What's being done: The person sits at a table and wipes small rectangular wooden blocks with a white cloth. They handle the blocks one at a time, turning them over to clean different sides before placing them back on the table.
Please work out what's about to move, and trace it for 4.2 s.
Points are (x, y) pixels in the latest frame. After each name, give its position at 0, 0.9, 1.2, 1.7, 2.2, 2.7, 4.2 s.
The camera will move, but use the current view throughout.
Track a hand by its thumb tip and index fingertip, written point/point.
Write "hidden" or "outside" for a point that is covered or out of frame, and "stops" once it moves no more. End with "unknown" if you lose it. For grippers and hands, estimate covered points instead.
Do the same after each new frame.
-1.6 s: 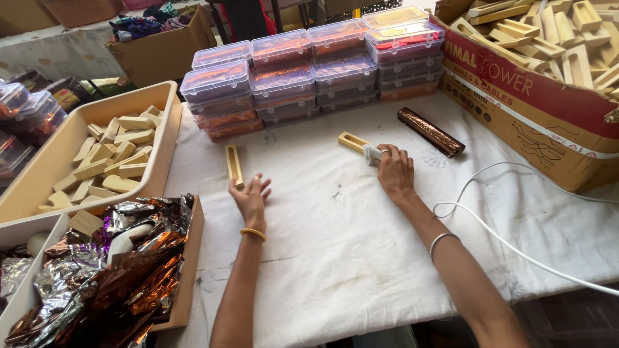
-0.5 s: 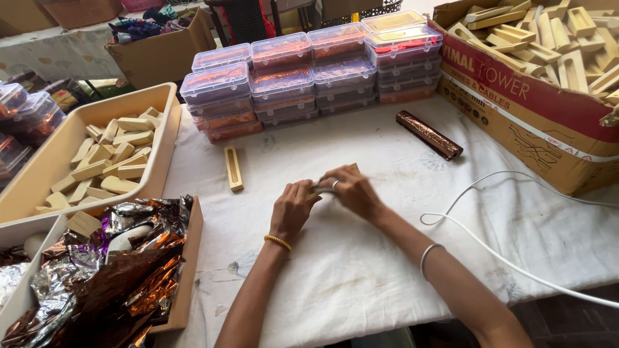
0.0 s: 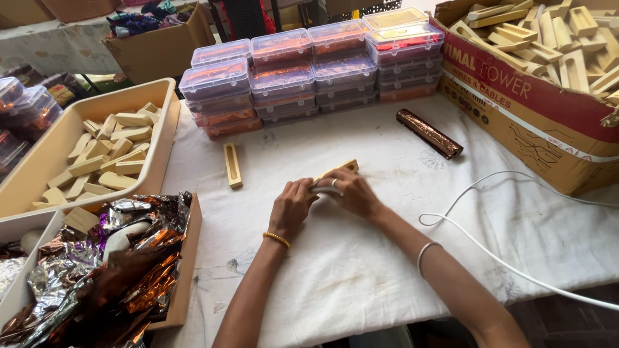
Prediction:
slotted wooden block: (336, 175) (318, 183) stops
white wiping cloth: (327, 189) (331, 171) (336, 173) (340, 167) (351, 160) (336, 173) (335, 172)
left hand: (319, 197)/(310, 181) (310, 198)/(307, 179) (311, 200)/(310, 182) (314, 202)/(314, 182) (314, 200)/(311, 183) (314, 201)/(311, 184) (306, 188)/(299, 175)
right hand: (320, 194)/(317, 188) (332, 177)/(328, 176) (343, 172)/(340, 171) (345, 173)/(343, 171) (360, 166)/(351, 161) (339, 177)/(333, 173) (339, 168)/(342, 161)

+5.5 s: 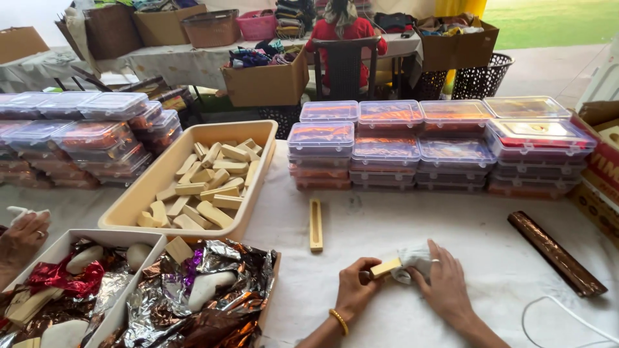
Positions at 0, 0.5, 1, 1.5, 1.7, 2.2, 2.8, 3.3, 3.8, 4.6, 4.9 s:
slotted wooden block: (395, 266) (396, 266) (405, 265) (401, 266) (401, 268) (397, 264) (394, 259) (387, 260) (384, 259) (387, 255) (407, 266)
white wiping cloth: (414, 262) (405, 264) (428, 256) (419, 260) (420, 259) (417, 264) (402, 260) (399, 261) (397, 261) (402, 252) (386, 272)
left hand: (384, 276)/(380, 261) (384, 280)/(386, 262) (383, 280)/(391, 265) (385, 279)/(391, 265) (386, 279)/(391, 266) (386, 274)/(385, 261) (387, 275)/(376, 246) outside outside (368, 266)/(364, 256) (378, 278)/(378, 264)
right hand: (408, 273)/(433, 240) (410, 276)/(405, 246) (431, 265)/(438, 237) (427, 266)/(415, 241) (417, 272)/(401, 252) (422, 268)/(417, 246) (418, 262)/(406, 244) (415, 260)/(404, 244) (413, 262)/(401, 246) (412, 261)/(417, 249) (395, 274)/(392, 260)

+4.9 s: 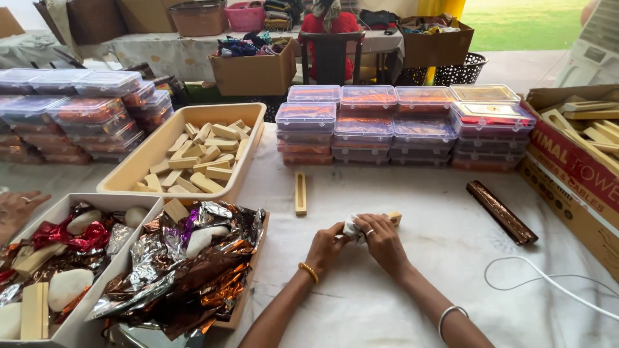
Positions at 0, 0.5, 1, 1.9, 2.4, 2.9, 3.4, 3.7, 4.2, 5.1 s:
slotted wooden block: (373, 225) (357, 225) (357, 223) (371, 225) (359, 224) (366, 225) (367, 225) (374, 227) (376, 230) (363, 227)
white wiping cloth: (354, 229) (376, 224) (383, 223) (352, 230) (385, 217) (356, 226) (355, 230) (355, 236) (359, 242) (367, 233)
left hand: (348, 237)/(349, 225) (341, 231)/(342, 212) (342, 232)/(341, 213) (344, 237)/(343, 218) (342, 237)/(342, 219) (340, 235)/(342, 218) (341, 235)/(342, 218) (345, 241)/(348, 222) (355, 253)/(356, 227) (352, 246)/(352, 223)
right hand: (362, 231)/(359, 218) (389, 220)/(382, 210) (392, 221)/(386, 211) (353, 244)/(349, 225) (387, 220)/(383, 208) (372, 233)/(359, 223) (358, 251)/(353, 229) (361, 248)/(356, 230) (360, 253)/(359, 232) (369, 239)/(362, 230)

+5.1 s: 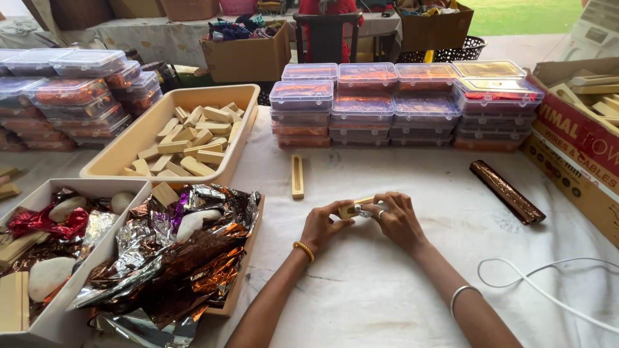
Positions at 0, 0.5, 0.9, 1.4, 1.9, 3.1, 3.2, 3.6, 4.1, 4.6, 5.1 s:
white wiping cloth: (368, 210) (387, 202) (388, 203) (379, 204) (361, 215) (356, 203) (372, 194) (354, 204) (384, 194) (355, 207) (355, 206)
right hand: (370, 216)/(363, 207) (388, 206)/(385, 200) (388, 207)/(383, 202) (383, 210)/(375, 206) (373, 214)/(364, 211) (369, 206)/(363, 191) (381, 200)/(377, 189) (361, 208)/(360, 196) (391, 200)/(389, 186) (368, 208)/(354, 198) (363, 206)/(352, 194)

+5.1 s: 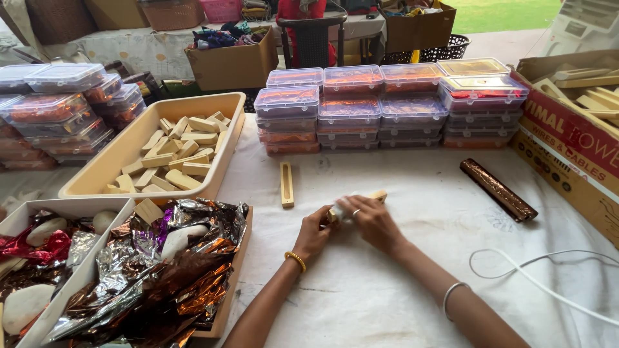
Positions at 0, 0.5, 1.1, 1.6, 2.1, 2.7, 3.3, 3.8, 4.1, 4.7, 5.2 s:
white wiping cloth: (343, 211) (383, 197) (353, 210) (337, 224) (374, 196) (374, 200) (361, 209) (354, 211) (364, 205) (369, 199) (370, 203)
left hand: (335, 224)/(339, 206) (344, 223)/(342, 206) (333, 223)/(324, 196) (332, 214)/(328, 199) (343, 225)/(339, 201) (338, 225)/(335, 202) (333, 224)/(325, 201) (335, 223)/(327, 208) (339, 223)/(331, 209) (337, 221)/(333, 208) (340, 223)/(337, 209)
right hand: (351, 210)/(339, 199) (395, 195)/(382, 188) (359, 210)/(338, 201) (336, 222)/(329, 207) (370, 201)/(366, 188) (373, 199)/(364, 191) (366, 206)/(369, 198) (356, 214)/(354, 208) (353, 213)/(351, 206) (376, 193)/(373, 185) (371, 202)/(363, 193)

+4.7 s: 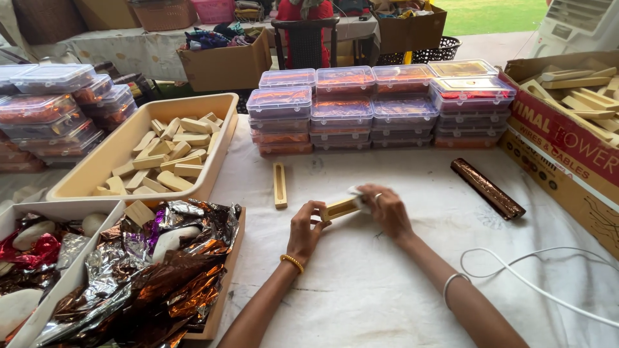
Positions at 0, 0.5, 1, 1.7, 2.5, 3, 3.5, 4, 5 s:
white wiping cloth: (360, 198) (361, 202) (361, 201) (370, 195) (355, 205) (367, 197) (350, 197) (332, 212) (359, 197)
left hand: (328, 220)/(324, 207) (331, 221)/(328, 208) (331, 221)/(323, 196) (333, 223)/(335, 207) (341, 224)/(332, 207) (339, 213)/(338, 204) (331, 214)/(332, 207) (330, 213)/(324, 194) (332, 214)/(326, 198)
right hand: (366, 192)/(364, 185) (361, 201)/(354, 192) (364, 199)/(359, 192) (369, 191)/(374, 191) (352, 198)/(349, 193) (369, 192)/(369, 187) (350, 203)/(343, 189) (333, 219)/(325, 200) (360, 205)/(358, 188)

